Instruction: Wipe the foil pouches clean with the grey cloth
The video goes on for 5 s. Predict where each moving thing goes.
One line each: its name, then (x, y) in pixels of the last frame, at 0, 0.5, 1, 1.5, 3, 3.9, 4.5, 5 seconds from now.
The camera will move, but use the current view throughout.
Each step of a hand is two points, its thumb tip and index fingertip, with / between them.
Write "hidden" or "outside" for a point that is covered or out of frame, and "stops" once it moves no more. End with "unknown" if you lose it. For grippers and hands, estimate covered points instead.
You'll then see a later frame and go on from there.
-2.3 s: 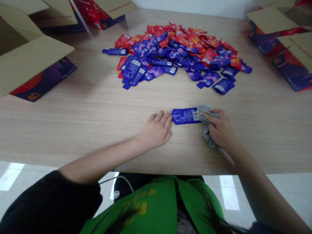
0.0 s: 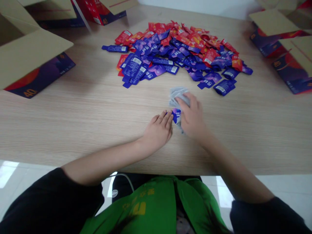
grey cloth: (178, 101) (194, 109) (171, 106) (197, 112) (181, 108) (179, 107) (193, 107) (203, 112)
blue foil pouch: (178, 116) (184, 116) (196, 115) (185, 116) (179, 118) (178, 117) (185, 116) (187, 116)
right hand: (183, 113)/(175, 100) (196, 119)/(192, 106) (176, 115)/(170, 105) (199, 122)/(196, 110) (182, 119)/(178, 107) (182, 117)/(177, 106) (196, 113)/(190, 99) (203, 120)/(202, 107)

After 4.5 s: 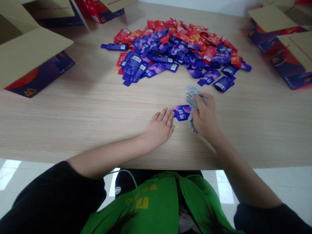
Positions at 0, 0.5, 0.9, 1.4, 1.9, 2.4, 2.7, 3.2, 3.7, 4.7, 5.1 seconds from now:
grey cloth: (193, 104) (203, 109) (197, 106) (198, 114) (186, 117) (208, 121) (186, 106) (200, 110) (180, 102) (172, 106) (196, 106)
blue foil pouch: (185, 112) (187, 113) (187, 112) (185, 112) (188, 111) (187, 111) (183, 116) (188, 114) (177, 113) (198, 113) (186, 114)
right hand: (195, 110)/(190, 96) (203, 116)/(202, 104) (199, 113)/(193, 99) (201, 124)/(195, 111) (193, 125)/(182, 116) (214, 125)/(202, 119) (193, 115)/(182, 102) (201, 117)/(199, 104) (187, 111)/(179, 99) (180, 112)/(171, 102) (198, 115)/(195, 103)

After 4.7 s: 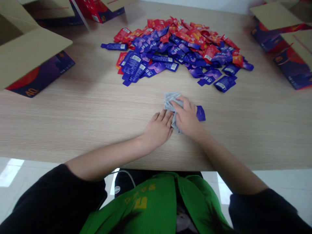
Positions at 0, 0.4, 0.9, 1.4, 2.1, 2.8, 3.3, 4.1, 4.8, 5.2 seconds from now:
grey cloth: (173, 106) (197, 106) (184, 103) (201, 108) (183, 105) (174, 105) (206, 109) (205, 107) (194, 107) (209, 106)
blue foil pouch: (199, 114) (186, 114) (180, 114) (187, 114) (180, 116) (201, 114) (189, 114) (188, 113) (185, 114) (189, 114)
right hand: (180, 112)/(172, 102) (199, 115)/(196, 103) (191, 111)/(182, 97) (203, 116)/(200, 105) (187, 115)/(181, 103) (182, 114)/(174, 103) (210, 116)/(205, 104) (208, 116)/(205, 105) (198, 115)/(193, 104) (215, 108)/(208, 95)

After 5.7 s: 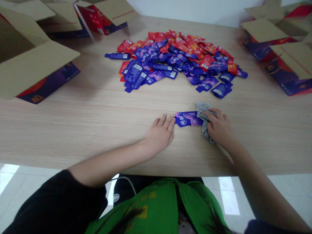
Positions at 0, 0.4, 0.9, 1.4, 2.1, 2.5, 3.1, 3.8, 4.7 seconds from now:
grey cloth: (204, 117) (205, 134) (166, 89) (174, 87) (204, 115) (208, 121) (169, 110) (178, 108) (193, 108)
blue foil pouch: (189, 119) (184, 119) (154, 71) (150, 78) stops
blue foil pouch: hidden hidden hidden hidden (184, 120) (188, 124) (195, 124) (176, 122) (183, 122)
left hand: (172, 132)/(174, 120) (179, 136)/(183, 124) (158, 89)/(154, 80) (167, 74)/(168, 74) (197, 139)/(192, 127) (175, 126)/(177, 114) (172, 138)/(167, 121) (177, 140)/(168, 120) (176, 140)/(169, 120)
right hand: (208, 122)/(200, 113) (209, 133)/(199, 125) (167, 90)/(161, 84) (178, 87)/(170, 81) (208, 112)/(198, 106) (212, 119)/(204, 111) (165, 123)/(167, 110) (182, 119)/(175, 104) (196, 115)/(189, 103)

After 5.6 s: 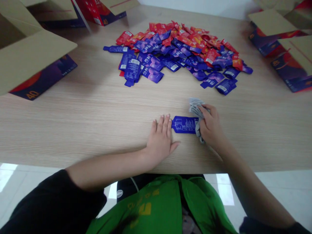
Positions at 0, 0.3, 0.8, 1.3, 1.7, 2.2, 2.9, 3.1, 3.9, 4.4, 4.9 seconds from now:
grey cloth: (197, 113) (166, 110) (203, 115) (168, 108) (191, 109) (191, 107) (203, 114) (189, 109) (200, 115) (185, 111) (199, 110)
blue foil pouch: (186, 125) (196, 125) (188, 124) (198, 124) (185, 124) (184, 123) (189, 123) (183, 123) (188, 123) (181, 124) (188, 123)
right hand: (202, 120)/(194, 105) (170, 120)/(164, 109) (204, 124)/(201, 110) (175, 116)/(169, 105) (194, 120)/(191, 107) (194, 115)/(187, 100) (207, 119)/(202, 106) (193, 117)/(185, 102) (205, 120)/(197, 106) (187, 121)/(183, 108) (203, 115)/(196, 102)

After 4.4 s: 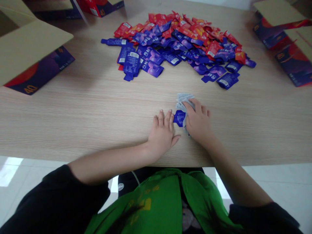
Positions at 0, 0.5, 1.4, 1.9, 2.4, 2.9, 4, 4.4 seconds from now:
grey cloth: (185, 105) (199, 104) (204, 111) (182, 104) (204, 107) (185, 103) (201, 107) (172, 103)
blue foil pouch: (181, 118) (187, 117) (188, 118) (180, 118) (189, 118) (183, 118) (189, 116) (199, 115)
right hand: (187, 115)/(183, 103) (203, 109)/(197, 96) (208, 115)/(204, 100) (186, 116)/(181, 104) (209, 112)/(203, 100) (190, 113)/(184, 102) (205, 114)/(202, 103) (178, 109)/(173, 99)

